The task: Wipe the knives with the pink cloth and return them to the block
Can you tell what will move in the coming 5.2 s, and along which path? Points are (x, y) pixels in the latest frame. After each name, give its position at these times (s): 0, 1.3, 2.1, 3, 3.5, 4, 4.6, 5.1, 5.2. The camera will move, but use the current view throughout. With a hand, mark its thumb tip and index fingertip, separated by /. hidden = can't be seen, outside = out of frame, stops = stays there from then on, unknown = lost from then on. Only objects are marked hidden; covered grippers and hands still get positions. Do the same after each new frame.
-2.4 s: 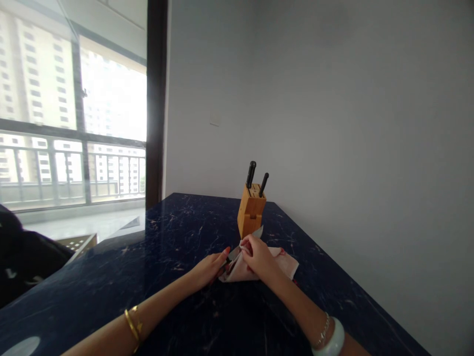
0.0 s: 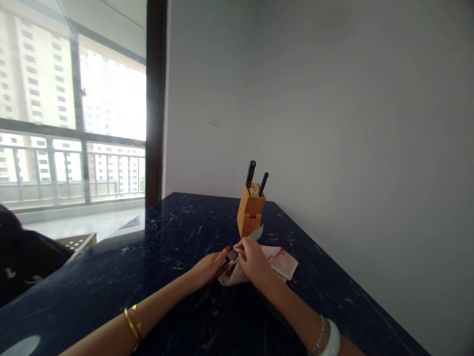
pink cloth: (267, 263) (269, 263) (264, 264) (270, 263) (258, 255) (259, 255) (257, 259) (269, 262) (269, 262)
left hand: (227, 248)/(228, 271) (225, 245)/(224, 268) (231, 256)/(227, 272) (229, 254)/(224, 266) (227, 251)/(221, 261) (227, 252)/(222, 264) stops
right hand: (243, 256)/(237, 253) (242, 258)/(237, 257) (250, 246)/(247, 246) (245, 252)/(239, 248) (265, 232)/(264, 228) (267, 231)/(267, 228) (261, 238)/(258, 234) (243, 258)/(237, 255) (242, 259)/(236, 257)

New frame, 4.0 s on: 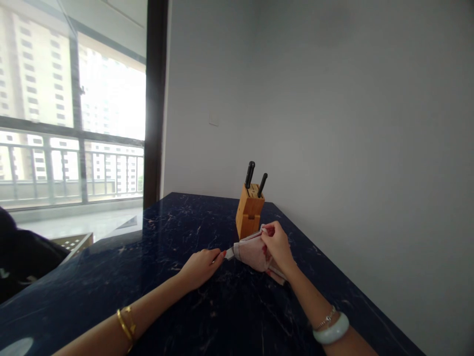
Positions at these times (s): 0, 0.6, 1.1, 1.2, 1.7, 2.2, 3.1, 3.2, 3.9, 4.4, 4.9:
black-handled chef's knife: (234, 250) (238, 246) (241, 247) (241, 247) (237, 247) (237, 243) (241, 243) (242, 243) (240, 241) (239, 244) (242, 245)
pink cloth: (257, 255) (255, 260) (267, 263) (267, 263) (256, 258) (267, 263) stops
left hand: (225, 252)/(220, 264) (224, 253)/(219, 266) (226, 254)/(220, 268) (226, 254)/(220, 268) (226, 252)/(220, 268) (226, 247)/(223, 267) (226, 250)/(229, 268) (227, 251)/(229, 269) (225, 249)/(227, 269) (226, 249)/(230, 265) (227, 253)/(231, 266)
right hand: (265, 231)/(265, 228) (260, 238)/(256, 234) (241, 258)/(235, 256) (240, 260)/(233, 257) (263, 237)/(259, 233) (242, 257)/(236, 252) (235, 257)/(230, 256) (236, 257)/(230, 255) (236, 254)/(236, 248) (232, 258)/(230, 261) (231, 258)/(231, 262)

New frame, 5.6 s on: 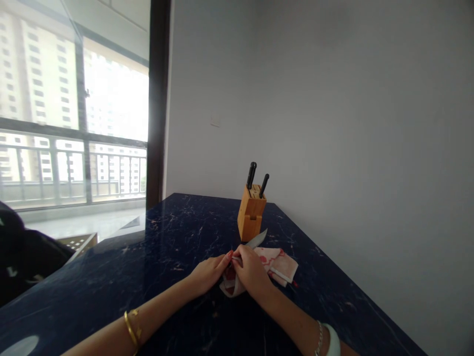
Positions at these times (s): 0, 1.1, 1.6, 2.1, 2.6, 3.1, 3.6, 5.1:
pink cloth: (267, 264) (268, 265) (269, 264) (271, 265) (270, 264) (271, 265) (270, 265) (257, 264)
left hand: (229, 254)/(233, 268) (228, 252)/(229, 274) (230, 253)/(230, 273) (231, 253)/(231, 274) (231, 254)/(231, 275) (232, 255)/(232, 274) (231, 257)/(233, 271) (228, 247)/(227, 261)
right hand: (236, 259)/(235, 260) (237, 264)/(235, 263) (238, 265)/(236, 263) (240, 266)/(238, 263) (239, 265)/(237, 264) (240, 264)/(237, 264) (240, 262)/(238, 263) (257, 241)/(254, 241)

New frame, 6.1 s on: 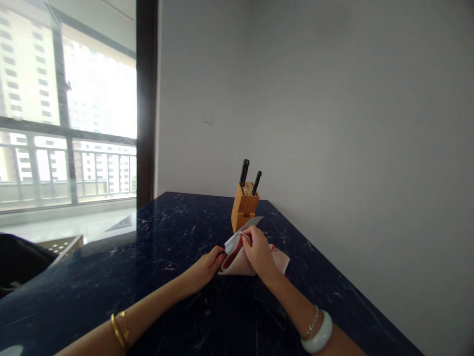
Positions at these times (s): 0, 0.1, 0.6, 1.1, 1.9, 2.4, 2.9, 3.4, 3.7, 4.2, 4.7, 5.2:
pink cloth: (248, 261) (255, 263) (251, 263) (262, 262) (262, 261) (257, 263) (259, 264) (251, 265) (263, 261) stops
right hand: (246, 238)/(243, 238) (241, 243)/(238, 245) (244, 239)/(240, 241) (237, 249)/(229, 248) (233, 251)/(228, 252) (240, 244)/(236, 242) (238, 247)/(236, 247) (244, 243)/(241, 243) (233, 250)/(229, 252) (239, 246)/(236, 247) (232, 252)/(228, 254) (232, 253)/(227, 251)

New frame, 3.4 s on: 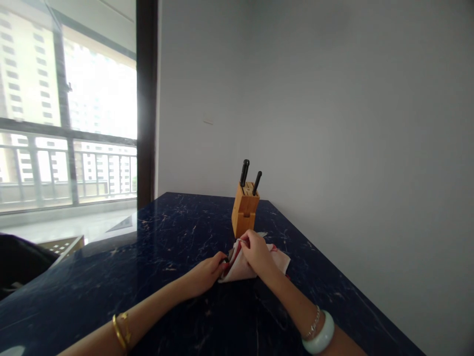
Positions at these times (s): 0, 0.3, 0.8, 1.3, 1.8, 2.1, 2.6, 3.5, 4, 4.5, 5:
black-handled chef's knife: (234, 250) (237, 248) (234, 250) (238, 246) (236, 245) (234, 247) (236, 244) stops
pink cloth: (252, 265) (263, 261) (260, 263) (263, 260) (262, 261) (259, 262) (263, 261) stops
right hand: (245, 243)/(241, 243) (234, 250)/(229, 252) (240, 246)/(236, 247) (232, 252)/(229, 254) (232, 253)/(228, 251) (239, 245)/(238, 240) (233, 249)/(232, 251) (231, 252)/(228, 253) (232, 254)/(230, 256) stops

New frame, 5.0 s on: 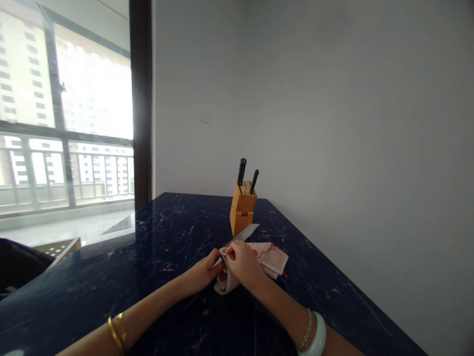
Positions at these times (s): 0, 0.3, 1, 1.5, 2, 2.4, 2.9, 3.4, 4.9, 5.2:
left hand: (224, 263)/(224, 263) (224, 263)/(224, 262) (224, 263)/(224, 262) (226, 262)/(227, 259) (225, 258)/(226, 241) (225, 258)/(231, 242) (224, 258)/(225, 239) (224, 258)/(225, 238) (225, 261)/(227, 258) (224, 261)/(227, 256)
right hand: (230, 254)/(229, 257) (231, 254)/(229, 256) (231, 256)/(229, 258) (230, 254)/(227, 256) (232, 251)/(228, 251) (231, 250)/(227, 250) (232, 249)/(227, 249) (232, 250)/(227, 249) (240, 244)/(236, 243) (233, 249)/(229, 246)

